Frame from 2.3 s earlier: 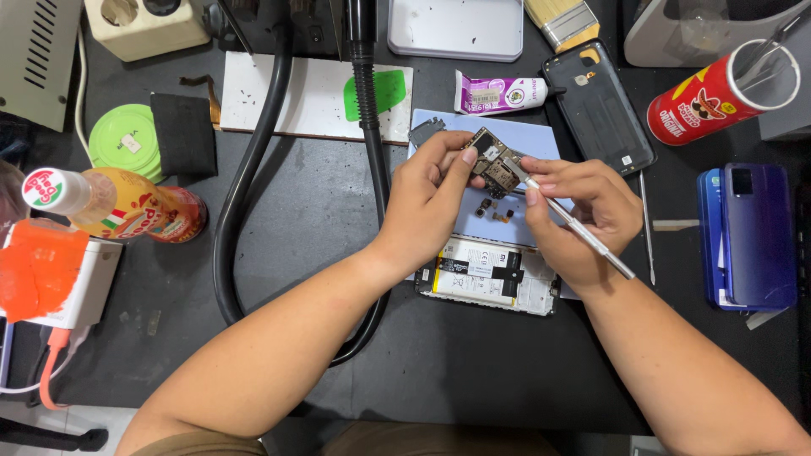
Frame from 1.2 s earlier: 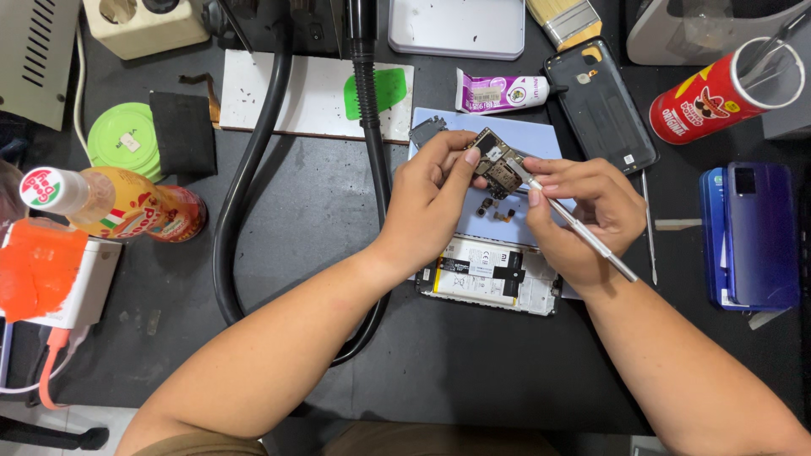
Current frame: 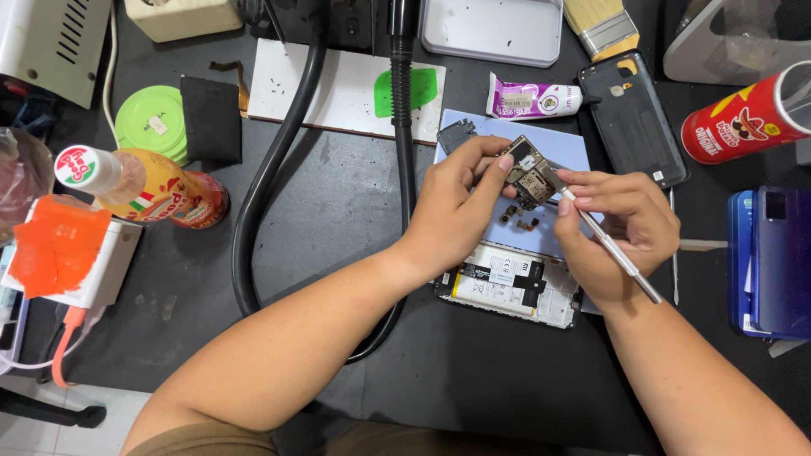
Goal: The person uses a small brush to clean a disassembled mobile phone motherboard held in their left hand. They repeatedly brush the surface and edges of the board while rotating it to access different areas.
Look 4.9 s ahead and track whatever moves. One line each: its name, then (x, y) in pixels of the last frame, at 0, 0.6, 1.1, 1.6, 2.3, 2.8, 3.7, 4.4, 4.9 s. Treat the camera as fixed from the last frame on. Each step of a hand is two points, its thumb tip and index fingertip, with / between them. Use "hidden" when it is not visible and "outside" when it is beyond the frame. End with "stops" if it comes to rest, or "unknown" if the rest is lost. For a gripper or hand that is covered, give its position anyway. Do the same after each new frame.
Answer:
phone motherboard: (531, 171) (532, 171) (532, 171) (533, 171) (532, 172) (534, 173) (545, 194) stops
silver-handled craft knife: (601, 234) (601, 233) (602, 235) (600, 237) (602, 239) (604, 239) (630, 218) stops
left hand: (508, 162)/(516, 150) (508, 163)/(517, 149) (509, 162)/(517, 150) (510, 163)/(517, 151) (509, 163)/(517, 151) (511, 163)/(519, 151) (530, 185)/(536, 172) stops
right hand: (561, 198)/(580, 200) (561, 197)/(578, 199) (562, 199)/(580, 201) (559, 199)/(578, 202) (559, 199)/(578, 203) (562, 199)/(579, 204) (566, 191)/(599, 201) (584, 190)/(602, 206) (565, 196)/(599, 204)

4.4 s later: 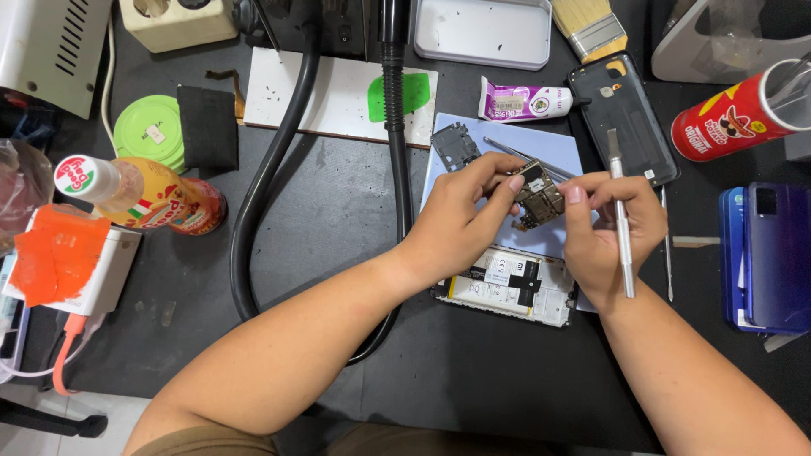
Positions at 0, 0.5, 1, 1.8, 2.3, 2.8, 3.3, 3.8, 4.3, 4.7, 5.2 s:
phone motherboard: (537, 194) (534, 193) (535, 194) (532, 179) (539, 186) (545, 179) (551, 175) (540, 177) (526, 172) stops
silver-handled craft knife: (621, 214) (618, 214) (618, 213) (619, 209) (626, 209) (633, 202) (638, 205) (632, 220) (629, 214) (640, 226) (628, 205)
left hand: (520, 184)/(527, 171) (520, 184)/(526, 173) (521, 185)/(526, 172) (512, 171)/(520, 158) (516, 175)/(528, 167) (520, 174)/(529, 171) (528, 182)/(530, 147) (543, 204)/(536, 153) (524, 188)/(526, 153) (529, 193)/(529, 163) (528, 200)/(531, 162)
right hand: (573, 188)/(591, 204) (554, 194)/(588, 202) (562, 185)/(590, 201) (560, 190)/(591, 193) (570, 184)/(601, 190) (579, 186)/(613, 183) (581, 185)/(616, 184) (577, 203)/(605, 200) (574, 191)/(603, 193) (623, 178)/(618, 139) (580, 176)/(584, 169)

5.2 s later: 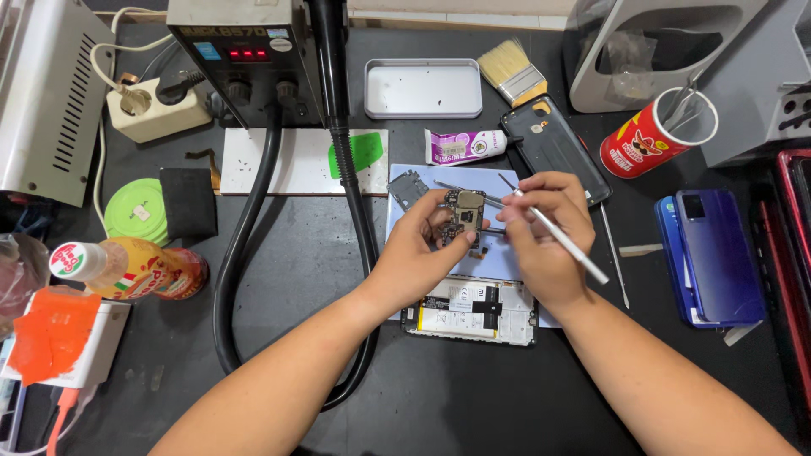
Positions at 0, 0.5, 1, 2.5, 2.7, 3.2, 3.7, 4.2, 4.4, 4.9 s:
silver-handled craft knife: (554, 229) (548, 251) (541, 252) (543, 242) stops
left hand: (473, 236)/(470, 203) (469, 232)/(466, 201) (471, 233)/(473, 206) (466, 227)/(468, 196) (466, 226)/(473, 198) (465, 227)/(466, 198) (465, 227)/(467, 205) (460, 222)/(466, 201) stops
right hand: (509, 210)/(512, 203) (500, 227)/(508, 218) (495, 230)/(502, 227) (490, 222)/(500, 217) (491, 224)/(501, 218) (490, 225)/(499, 219) stops

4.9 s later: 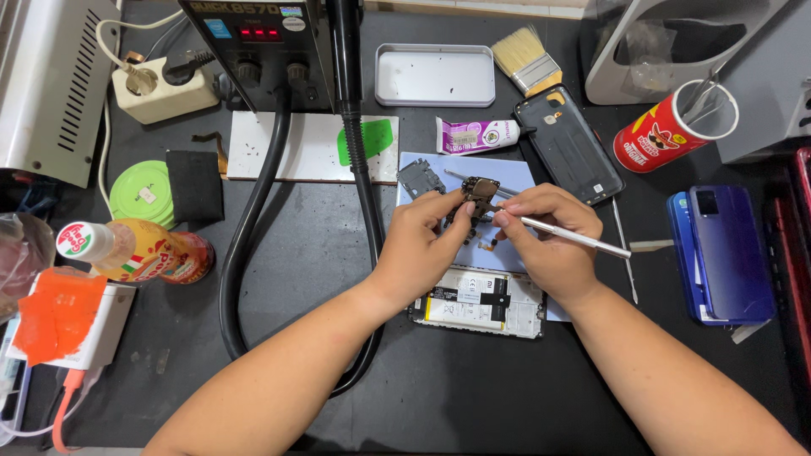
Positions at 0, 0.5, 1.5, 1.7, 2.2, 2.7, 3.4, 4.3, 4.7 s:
phone motherboard: (476, 198) (470, 198) (468, 212) stops
silver-handled craft knife: (559, 232) (580, 218) (589, 210) (585, 215) (586, 219) (585, 228) (580, 209) (579, 215) (598, 198)
left hand: (472, 209)/(478, 193) (471, 202)/(477, 200) (488, 219)/(489, 209) (490, 221)/(489, 215) (491, 222)/(491, 216) (488, 221)/(486, 213) (487, 224)/(485, 217) (485, 223)/(479, 220) (494, 235)/(476, 198)
right hand: (499, 217)/(509, 213) (543, 195)/(543, 196) (537, 204)/(531, 196) (529, 210)/(525, 201) (530, 208)/(530, 201) (523, 210)/(523, 202) (527, 207)/(523, 204) (523, 211)/(520, 205) (552, 194)/(538, 203)

